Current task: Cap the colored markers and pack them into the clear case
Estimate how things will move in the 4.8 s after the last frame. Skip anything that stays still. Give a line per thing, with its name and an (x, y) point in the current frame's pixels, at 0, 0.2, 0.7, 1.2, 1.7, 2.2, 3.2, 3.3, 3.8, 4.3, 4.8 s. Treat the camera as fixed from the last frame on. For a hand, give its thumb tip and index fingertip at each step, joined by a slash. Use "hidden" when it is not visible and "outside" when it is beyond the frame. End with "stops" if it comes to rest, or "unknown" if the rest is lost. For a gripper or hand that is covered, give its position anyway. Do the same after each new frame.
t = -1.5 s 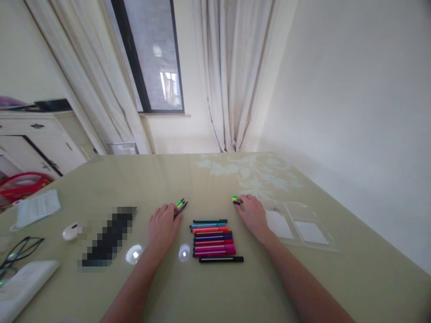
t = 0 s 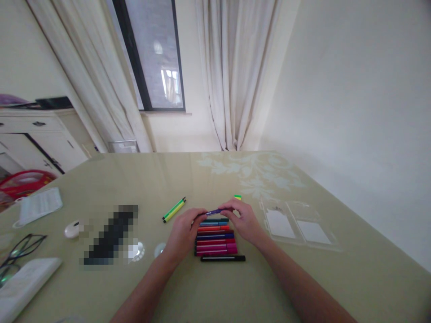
purple marker: (211, 213) (212, 213) (210, 225) stops
yellow marker: (175, 212) (175, 212) (178, 208) (189, 207) (206, 211) (213, 214) (206, 220) (206, 220) (206, 220) (206, 220) (213, 224)
bright green marker: (174, 209) (174, 209) (174, 209) (174, 209) (174, 209) (174, 209) (189, 203) (199, 206) (211, 209) (211, 210) (212, 219)
purple marker cap: (223, 210) (223, 209) (222, 220) (222, 220) (222, 220) (222, 220) (222, 220) (222, 220) hidden hidden hidden
yellow marker cap: (237, 198) (237, 199) (236, 200) (235, 201) (225, 207) (223, 213) (213, 220) (213, 220) (213, 220) (213, 220) hidden
green marker cap: (238, 196) (238, 196) (238, 196) (238, 196) (238, 196) (238, 196) (230, 202) (225, 204) (221, 208) (219, 208) hidden
left hand: (204, 214)/(208, 214) (206, 216)/(210, 215) (180, 207)/(181, 206) (186, 209)/(185, 211) (203, 213)/(206, 212) (206, 215)/(209, 216) (187, 204)/(187, 204) (195, 207)/(195, 204) (202, 212)/(203, 209) (203, 210)/(206, 208) (203, 203)/(209, 199)
right hand: (220, 209)/(218, 211) (226, 203)/(223, 203) (239, 204)/(234, 198) (235, 202)/(233, 202) (222, 208)/(221, 206) (218, 213)/(217, 213) (231, 204)/(230, 203) (226, 205)/(224, 204) (222, 208)/(221, 207) (221, 208)/(220, 208) (220, 211)/(218, 215)

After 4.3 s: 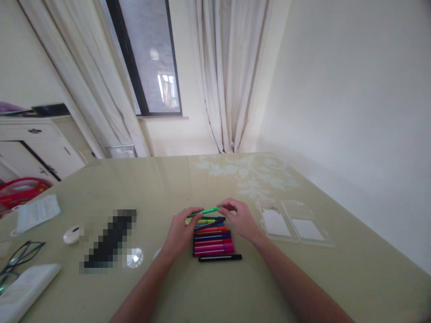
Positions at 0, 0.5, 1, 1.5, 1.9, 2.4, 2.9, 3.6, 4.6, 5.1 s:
black marker: (220, 257) (220, 257) (233, 259) (210, 239) (195, 227) (197, 228) (208, 235) (221, 226) (223, 225) (226, 228)
magenta marker: (214, 252) (214, 252) (196, 242) (180, 234) (169, 228) (168, 227) (177, 231) stops
dark green marker: (212, 218) (210, 220) (208, 221) (208, 205) (193, 198) stops
yellow marker: (206, 222) (210, 226) (202, 232) (197, 220) (182, 210) (187, 205) stops
bright green marker: (207, 211) (210, 218) (202, 221) (196, 210) (182, 202) (187, 199) stops
clear plastic case: (292, 223) (292, 223) (296, 223) (266, 223) (239, 222) (245, 225) (249, 230) stops
left hand: (201, 212)/(204, 209) (200, 205)/(207, 201) (235, 236)/(226, 216) (228, 223)/(216, 204) (202, 210)/(201, 199) (204, 225)/(201, 223) (207, 205)/(207, 203) (215, 215)/(217, 208) (223, 226)/(222, 215) (224, 241)/(222, 218)
right hand: (218, 209)/(217, 209) (217, 212)/(216, 216) (253, 195)/(252, 189) (252, 201)/(250, 201) (235, 209)/(232, 206) (241, 213)/(233, 206) (223, 210)/(218, 212) (222, 214)/(220, 204) (222, 211)/(222, 206) (225, 212)/(224, 207)

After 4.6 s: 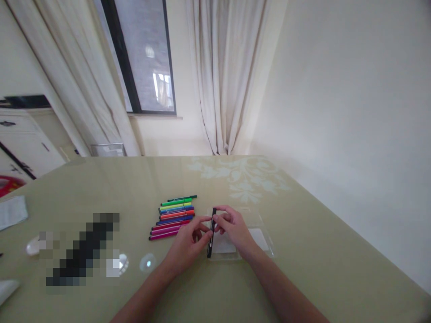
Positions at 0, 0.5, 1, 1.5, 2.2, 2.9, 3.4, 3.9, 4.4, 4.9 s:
black marker: (211, 233) (215, 238) (210, 240) (209, 239) (209, 246) stops
magenta marker: (164, 236) (164, 236) (164, 236) (164, 236) (156, 241) (187, 244) (211, 242) stops
left hand: (212, 232)/(213, 219) (213, 247)/(213, 223) (214, 266)/(215, 236) (215, 265)/(215, 238) (200, 224)/(198, 226) (193, 210)/(192, 211) (200, 214)/(201, 216) (201, 213)/(200, 225) (200, 215)/(201, 224) (199, 214)/(202, 222)
right hand: (213, 216)/(212, 210) (215, 217)/(215, 211) (212, 226)/(209, 225) (216, 227)/(210, 228) (219, 225)/(212, 225) (215, 218)/(211, 219) (205, 228)/(201, 228) (204, 230)/(201, 232) (205, 228)/(203, 230) (205, 232)/(202, 228)

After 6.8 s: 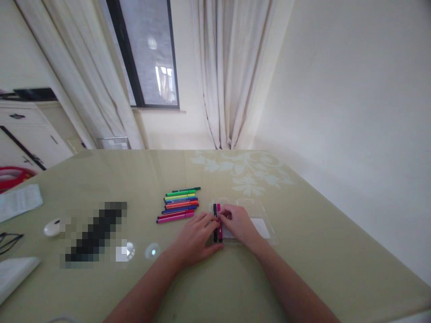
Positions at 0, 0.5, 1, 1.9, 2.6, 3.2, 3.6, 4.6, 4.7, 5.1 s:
pink marker: (175, 218) (161, 222) (192, 224) (215, 239) (225, 220) (225, 221) (225, 221) (229, 224) stops
red marker: (176, 214) (176, 214) (176, 214) (176, 214) (176, 214) (176, 214) (176, 214) (197, 222) (198, 226) (202, 231)
left hand: (223, 246)/(222, 228) (192, 213)/(193, 213) (194, 199)/(197, 199) (208, 207)/(203, 216) (224, 246)/(222, 227) (225, 247)/(228, 231) (224, 246)/(227, 235) (196, 212)/(196, 216) (198, 214)/(199, 217) (202, 225)/(199, 226)
right hand: (219, 216)/(218, 220) (223, 209)/(221, 213) (217, 208)/(217, 213) (208, 225)/(205, 214) (222, 210)/(225, 201) (225, 214)/(223, 209) (225, 216)/(226, 221) (225, 205)/(224, 211) (223, 207)/(221, 212) (221, 209)/(219, 213)

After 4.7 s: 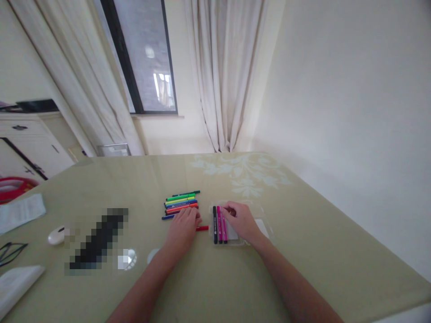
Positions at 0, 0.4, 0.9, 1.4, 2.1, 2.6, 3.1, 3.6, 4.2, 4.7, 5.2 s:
red marker: (197, 229) (201, 233) (208, 218) (217, 212) (227, 222) (226, 224) (223, 219) stops
dark blue marker: (168, 217) (168, 217) (168, 217) (168, 217) (168, 217) (168, 217) (192, 216) (212, 218) (231, 226) stops
left hand: (198, 217)/(199, 220) (202, 228)/(199, 229) (209, 217)/(209, 216) (215, 221)/(216, 218) (223, 246)/(230, 229) (225, 245)/(229, 230) (191, 216)/(191, 215) (209, 215)/(215, 217) (225, 251)/(225, 224) (223, 246)/(234, 231) (221, 246)/(234, 236)
right hand: (222, 209)/(221, 215) (220, 211)/(219, 216) (210, 216)/(211, 215) (225, 200)/(223, 201) (226, 209)/(225, 206) (224, 217)/(223, 219) (224, 213)/(223, 216) (216, 208)/(215, 210) (228, 203)/(227, 207) (229, 211)/(226, 208) (225, 212)/(224, 205)

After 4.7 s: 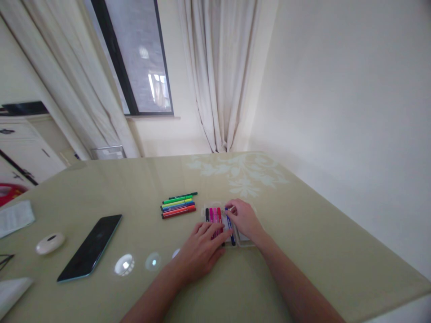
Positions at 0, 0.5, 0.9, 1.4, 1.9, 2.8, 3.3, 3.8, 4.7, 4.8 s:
brown marker: (179, 213) (179, 213) (179, 213) (179, 213) (179, 213) (187, 213) (190, 210) (252, 300) (216, 206) (215, 205)
left hand: (221, 248)/(232, 232) (220, 248)/(233, 238) (220, 247)/(234, 237) (223, 249)/(233, 236) (223, 249)/(231, 234) (185, 214)/(185, 211) (190, 210)/(192, 214) (258, 313)/(252, 282) (207, 215)/(207, 211) (203, 212)/(201, 208)
right hand: (227, 211)/(224, 208) (223, 213)/(222, 206) (224, 210)/(221, 206) (220, 207)/(221, 206) (220, 211)/(221, 213) (221, 208)/(223, 215) (216, 211)/(216, 215) (219, 209)/(213, 207) (224, 201)/(224, 204) (223, 203)/(225, 206)

